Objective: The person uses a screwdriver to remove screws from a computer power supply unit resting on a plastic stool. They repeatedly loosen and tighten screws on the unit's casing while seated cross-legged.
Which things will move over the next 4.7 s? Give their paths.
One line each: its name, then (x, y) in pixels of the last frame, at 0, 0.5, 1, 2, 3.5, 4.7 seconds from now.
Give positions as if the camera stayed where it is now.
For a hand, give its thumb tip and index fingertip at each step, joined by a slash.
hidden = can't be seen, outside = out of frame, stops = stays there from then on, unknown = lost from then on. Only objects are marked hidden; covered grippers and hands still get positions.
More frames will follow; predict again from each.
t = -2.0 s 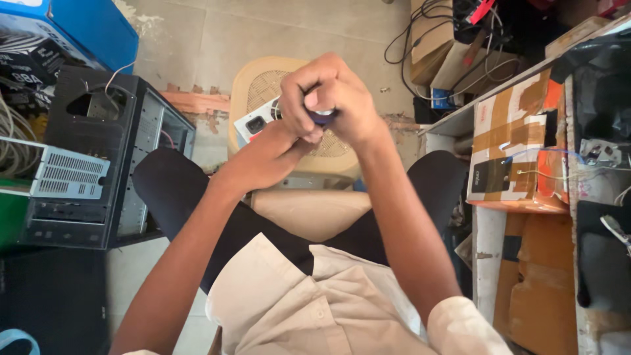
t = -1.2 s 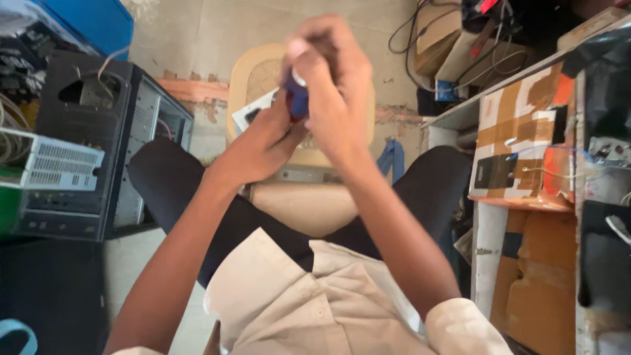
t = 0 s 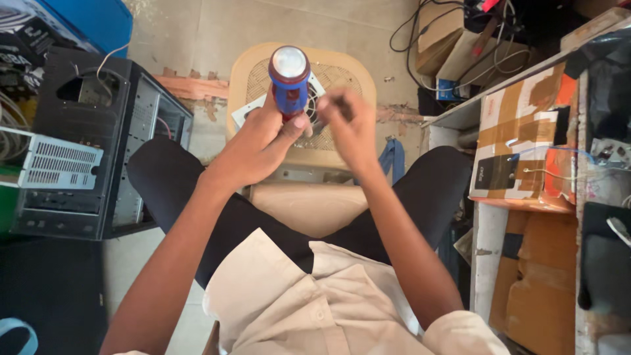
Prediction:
blue and red screwdriver: (291, 97) (294, 91) (306, 115) (307, 109) (229, 90) (162, 143)
left hand: (304, 119)/(300, 96) (310, 118)/(298, 83) (305, 136)/(305, 112) (305, 136)/(310, 97) (266, 117)/(254, 87) (166, 144)/(162, 133)
right hand: (322, 98)/(321, 96) (332, 102)/(322, 77) (287, 67)/(278, 72) (298, 125)/(306, 78) (292, 137)/(296, 126) unknown

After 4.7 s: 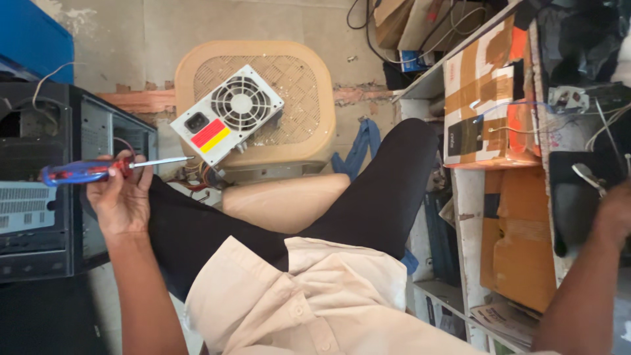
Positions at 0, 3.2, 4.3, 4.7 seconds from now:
blue and red screwdriver: (110, 170) hidden hidden (193, 55)
left hand: (114, 170)/(109, 159) (232, 159)/(181, 112) (234, 160)/(184, 115) (233, 157)/(186, 113)

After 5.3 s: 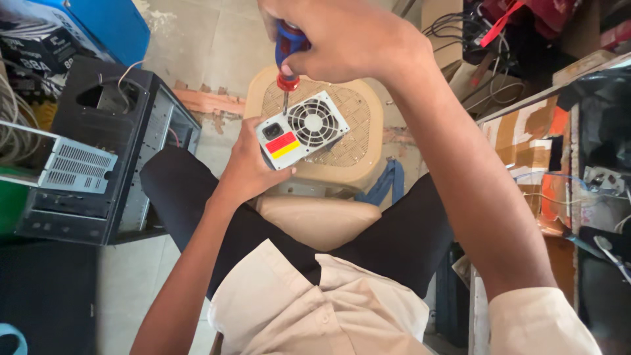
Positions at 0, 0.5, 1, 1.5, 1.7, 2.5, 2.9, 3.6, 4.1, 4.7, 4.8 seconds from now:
blue and red screwdriver: (289, 67) (286, 68) (283, 74) (289, 66) (285, 77) (289, 69) (282, 67) (289, 64) (286, 62) (277, 58) (274, 63)
left hand: (292, 169)/(263, 118) (291, 168)/(262, 118) (291, 169)/(260, 117) (291, 170)/(260, 120) (292, 170)/(261, 119) (291, 172)/(261, 121) (291, 171)/(262, 120) (293, 167)/(263, 105) (302, 91)/(285, 65) (294, 88)/(275, 63) (301, 86)/(275, 65)
right hand: (283, 69)/(288, 34) (277, 61)/(292, 30) (260, 51)/(284, 15) (271, 57)/(297, 12) (264, 48)/(294, 24) (273, 54)/(292, 23) (274, 73)/(272, 27) (281, 70)/(290, 23) (293, 73)/(291, 33) (272, 77)/(278, 30) (252, 69)/(274, 15)

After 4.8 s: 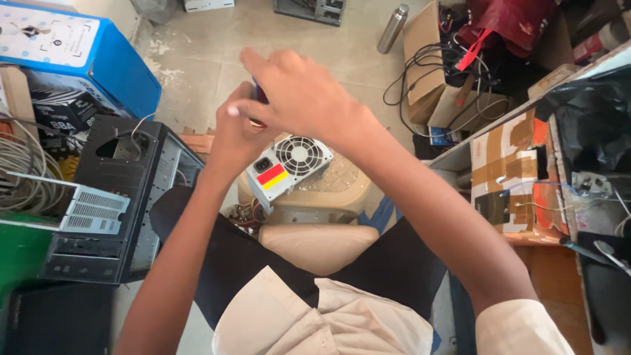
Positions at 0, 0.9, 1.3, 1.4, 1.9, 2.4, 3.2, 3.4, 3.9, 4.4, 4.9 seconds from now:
blue and red screwdriver: (258, 105) (260, 112) (265, 119) (265, 117) (266, 116) (256, 113) (239, 111) (236, 112) (188, 121) (161, 194) (162, 197)
left hand: (284, 121)/(261, 106) (284, 133)/(278, 106) (286, 129)/(281, 102) (284, 131)/(281, 102) (286, 132)/(266, 111) (278, 136)/(270, 108) (268, 128)/(251, 123) (267, 127)/(252, 123) (225, 130)/(196, 111) (164, 183)/(155, 185) (160, 188)/(163, 191)
right hand: (237, 111)/(253, 67) (258, 122)/(261, 88) (250, 107)/(271, 83) (258, 109)/(267, 84) (256, 109)/(273, 82) (248, 124)/(261, 89) (275, 151)/(276, 144) (274, 151)/(276, 143) (279, 153)/(272, 146) (290, 154)/(293, 147) outside/(628, 223)

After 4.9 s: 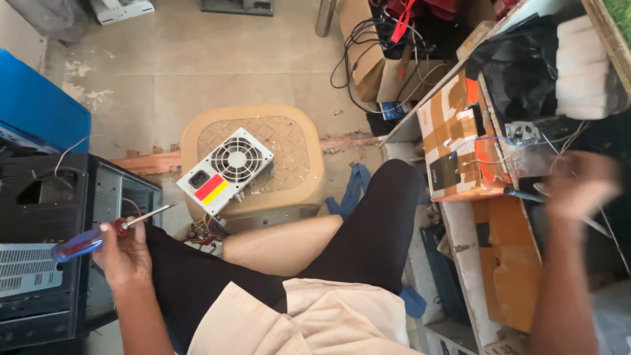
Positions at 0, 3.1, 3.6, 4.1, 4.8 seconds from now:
blue and red screwdriver: (110, 232) (199, 92) (203, 89) (225, 86) (225, 98)
left hand: (106, 224)/(111, 225) (225, 102)/(202, 86) (231, 105)/(208, 92) (245, 95)/(224, 79) (251, 105)/(228, 84)

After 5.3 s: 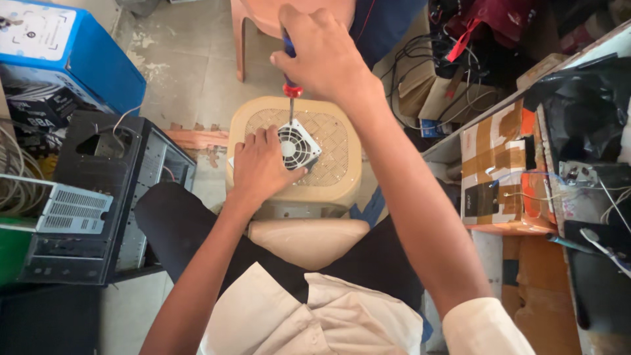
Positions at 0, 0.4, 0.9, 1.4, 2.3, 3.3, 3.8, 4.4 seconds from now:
left hand: (302, 172)/(273, 130) (302, 173)/(274, 131) (302, 173)/(274, 131) (302, 174)/(273, 131) (302, 174)/(273, 131) (289, 112)/(283, 88) (304, 93)/(290, 83) (308, 99)/(297, 73)
right hand: (279, 57)/(292, 25) (271, 64)/(294, 38) (292, 77)/(295, 50) (298, 77)/(293, 55) (276, 70)/(295, 31) (278, 84)/(282, 55) (262, 67)/(292, 35) (281, 75)/(297, 40)

